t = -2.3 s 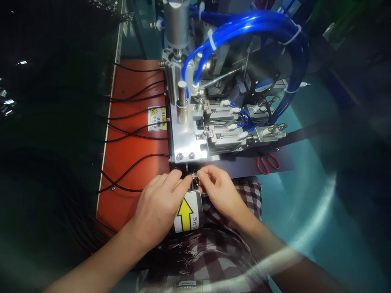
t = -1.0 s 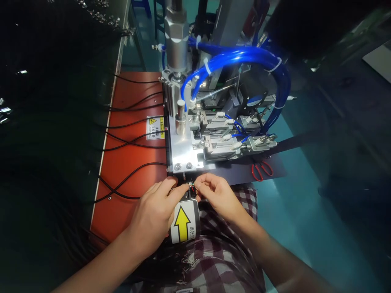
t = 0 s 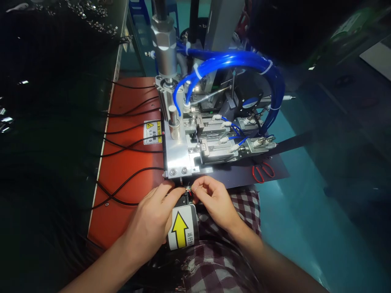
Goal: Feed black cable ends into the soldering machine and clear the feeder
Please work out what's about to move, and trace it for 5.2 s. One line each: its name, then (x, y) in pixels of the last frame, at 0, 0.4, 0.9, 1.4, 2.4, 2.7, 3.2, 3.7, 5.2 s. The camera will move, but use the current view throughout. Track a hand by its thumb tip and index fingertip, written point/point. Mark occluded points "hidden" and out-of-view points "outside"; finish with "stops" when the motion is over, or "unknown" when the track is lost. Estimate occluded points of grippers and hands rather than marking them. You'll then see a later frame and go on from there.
black cable: (121, 202) (120, 200) (118, 200) (118, 202) (118, 199) (117, 198) (116, 197) (115, 199) (119, 157)
left hand: (172, 200)/(186, 191) (169, 201)/(183, 190) (168, 200)/(183, 191) (166, 199)/(183, 191) (170, 201)/(180, 192) (170, 201)/(182, 192) (169, 201)/(182, 190) (168, 201)/(184, 191) (144, 185)/(152, 166)
right hand: (193, 187)/(194, 191) (192, 187)/(194, 192) (190, 186)/(190, 191) (192, 189)/(196, 195) (190, 184)/(193, 191) (191, 183)/(193, 192) (191, 187)/(193, 195) (191, 188)/(194, 194) (214, 200)/(213, 208)

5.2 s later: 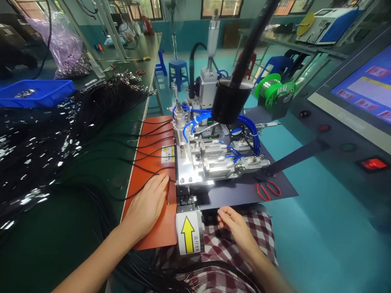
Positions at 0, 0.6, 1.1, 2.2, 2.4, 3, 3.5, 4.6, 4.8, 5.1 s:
black cable: (147, 170) (154, 175) stops
black cable: hidden hidden (129, 232) (141, 228) (141, 226) stops
left hand: (163, 191)/(169, 177) (148, 268)/(149, 286) (184, 239)/(187, 236) (206, 217)/(206, 217) (204, 212)/(203, 217) (200, 209)/(200, 213) (201, 210)/(200, 211) (200, 210)/(202, 214) stops
right hand: (218, 208)/(219, 217) (228, 210)/(230, 217) (212, 223)/(211, 230) (207, 215)/(208, 220) (206, 214)/(207, 219) (205, 206)/(205, 218) (201, 211)/(203, 222) (203, 213)/(205, 216) stops

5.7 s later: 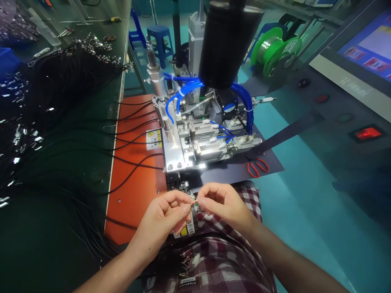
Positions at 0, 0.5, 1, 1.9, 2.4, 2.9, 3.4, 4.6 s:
left hand: (192, 203)/(194, 205) (193, 202)/(191, 202) (196, 209)/(193, 212) (197, 211)/(196, 214) (197, 208)/(197, 209) (191, 199)/(192, 203) (188, 196)/(190, 201) (190, 198)/(192, 212)
right hand: (197, 200)/(199, 205) (199, 207)/(198, 214) (201, 207)/(204, 215) (197, 202)/(201, 210) (201, 199)/(203, 206) (196, 194)/(198, 202) (192, 199)/(193, 208) (196, 201)/(197, 207)

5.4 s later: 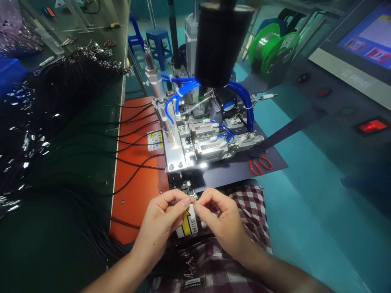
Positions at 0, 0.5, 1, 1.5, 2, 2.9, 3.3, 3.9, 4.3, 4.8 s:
black cable: (127, 225) (124, 228) (124, 227) (124, 226) (122, 227) (123, 226) (121, 227) (120, 231) stops
left hand: (191, 198)/(190, 210) (192, 197)/(191, 205) (193, 200)/(193, 206) (193, 198)/(191, 206) (191, 198)/(190, 206) (199, 211)/(198, 214) (195, 210)/(191, 215) (193, 205)/(191, 211) (190, 201)/(189, 208) (193, 201)/(190, 211)
right hand: (195, 206)/(200, 216) (198, 196)/(197, 201) (194, 195)/(196, 203) (194, 196)/(196, 202) (196, 197)/(197, 202) (193, 200)/(198, 206) (193, 198)/(195, 205) (195, 201)/(199, 209) (194, 203)/(194, 203) (192, 201)/(196, 206)

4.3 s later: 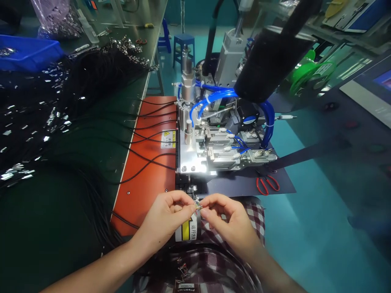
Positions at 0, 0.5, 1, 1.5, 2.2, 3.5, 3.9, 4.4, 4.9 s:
black cable: (127, 221) (127, 221) (127, 221) (132, 219) (126, 214) (125, 212) (125, 211) (133, 216) (139, 215)
left hand: (199, 205)/(196, 212) (201, 206)/(197, 215) (201, 205)/(196, 213) (205, 212)/(203, 215) (183, 192)/(192, 190) (182, 192)/(193, 186) (183, 192)/(193, 185) (200, 209)/(209, 204) (198, 208)/(210, 204)
right hand: (202, 208)/(201, 208) (201, 205)/(203, 212) (202, 205)/(202, 212) (203, 206)/(207, 216) (199, 183)/(202, 190) (198, 183)/(201, 190) (200, 183)/(202, 189) (209, 208)/(208, 212) (206, 201)/(208, 211)

